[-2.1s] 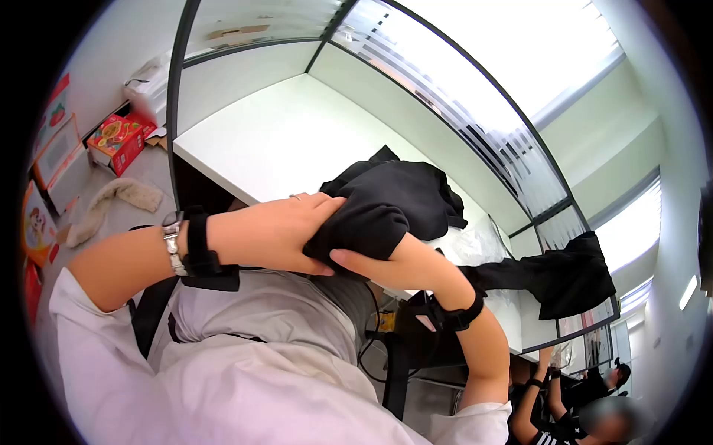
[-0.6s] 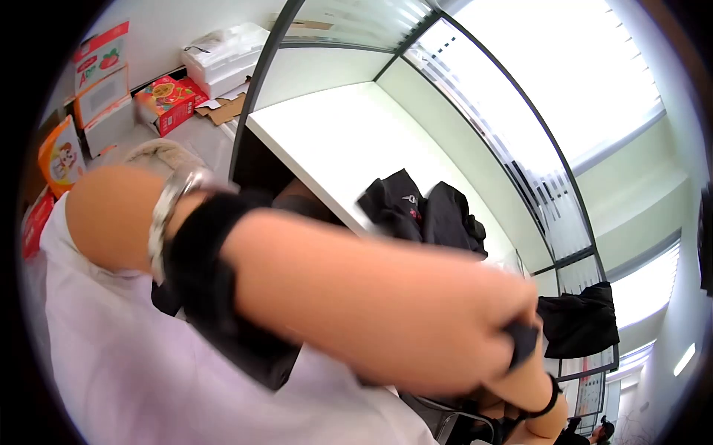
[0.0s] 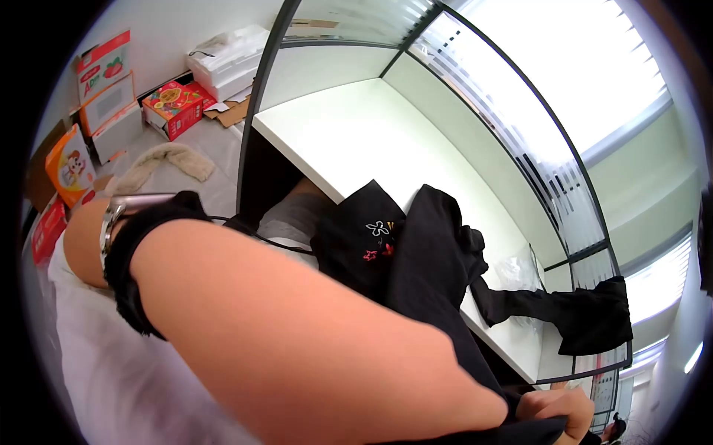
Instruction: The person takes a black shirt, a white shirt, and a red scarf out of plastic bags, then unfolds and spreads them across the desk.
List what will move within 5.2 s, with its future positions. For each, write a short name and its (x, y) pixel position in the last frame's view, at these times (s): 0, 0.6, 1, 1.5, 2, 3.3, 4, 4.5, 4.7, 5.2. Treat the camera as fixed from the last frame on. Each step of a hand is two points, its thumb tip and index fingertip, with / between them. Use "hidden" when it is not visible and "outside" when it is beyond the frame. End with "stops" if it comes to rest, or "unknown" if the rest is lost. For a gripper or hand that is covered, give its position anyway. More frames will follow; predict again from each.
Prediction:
black T-shirt with colorful embroidery: (418, 273) (448, 321) (463, 329) (457, 368) (445, 377) (378, 387) (370, 360) (374, 371) (372, 367) hidden
left hand: outside (335, 432)/(402, 428) (298, 292)/(368, 253) (182, 422)/outside outside (217, 367)/(324, 343) (271, 333)/(283, 305) (282, 327)/(304, 315) (244, 324)/(273, 311) unknown
right hand: (536, 444)/(523, 416) (523, 415)/(537, 392) (552, 400)/(571, 377) outside/(562, 442) outside/(569, 428) outside/(534, 444) (519, 399)/(510, 385) (521, 401)/(514, 392) (533, 427)/(532, 412) unknown

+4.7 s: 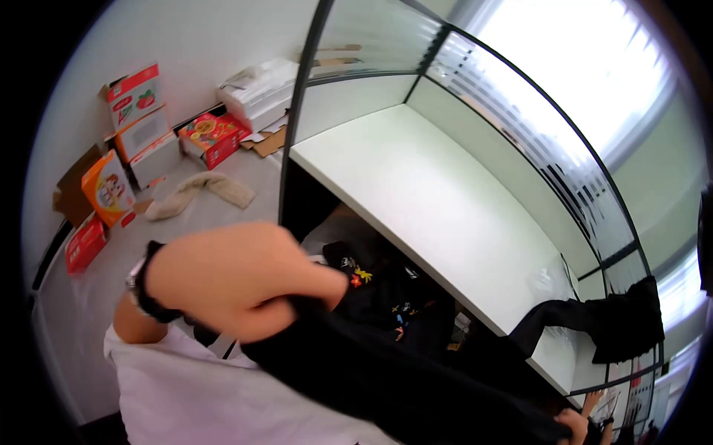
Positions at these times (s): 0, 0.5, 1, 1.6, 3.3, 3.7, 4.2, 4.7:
black T-shirt with colorful embroidery: (401, 362) hidden hidden (517, 243) (559, 117) (452, 243) (436, 253) (423, 250)

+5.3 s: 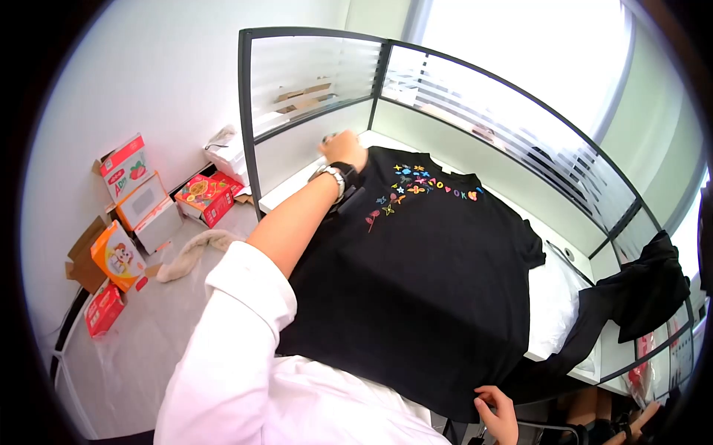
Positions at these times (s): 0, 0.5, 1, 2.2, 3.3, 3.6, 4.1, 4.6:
black T-shirt with colorful embroidery: (418, 273) (417, 277) (398, 284) (411, 283) (445, 275) (445, 279) (442, 281) (439, 280)
left hand: (360, 145)/(359, 142) (356, 208)/(359, 193) (297, 254)/(293, 246) (408, 199)/(407, 197) (349, 311)/(333, 301) (329, 325)/(316, 316) (323, 366)/(328, 352) (318, 385)/(337, 359)
right hand: (478, 398)/(480, 388) (475, 396)/(479, 387) (477, 391)/(481, 388) (334, 358)/(338, 353) (382, 374)/(385, 372) (374, 372)/(378, 368) (360, 392)/(356, 377) (364, 395)/(359, 370)

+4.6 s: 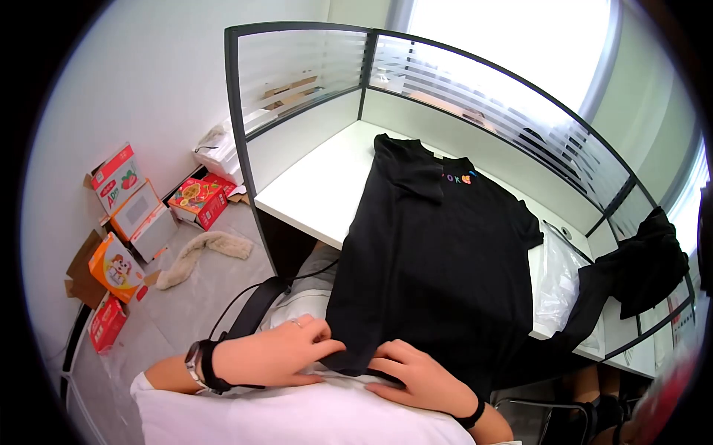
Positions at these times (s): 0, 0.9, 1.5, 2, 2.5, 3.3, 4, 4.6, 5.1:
black T-shirt with colorful embroidery: (440, 265) (434, 264) (429, 268) (430, 266) (427, 245) (434, 248) (434, 259) (434, 258) (421, 259)
left hand: (327, 379)/(344, 351) (320, 371)/(320, 358) (385, 333)/(380, 326) (456, 328)/(443, 319) (525, 262)/(524, 248) (487, 173)/(480, 178) (460, 170)/(454, 166) (434, 161)/(426, 157) (433, 175)/(421, 175)
right hand: (374, 385)/(367, 360) (477, 359)/(477, 351) (499, 369)/(499, 351) (483, 396)/(505, 362) (448, 394)/(455, 347) (440, 409)/(427, 387) (459, 421)/(441, 401) (454, 423)/(433, 407) (446, 425)/(425, 408)

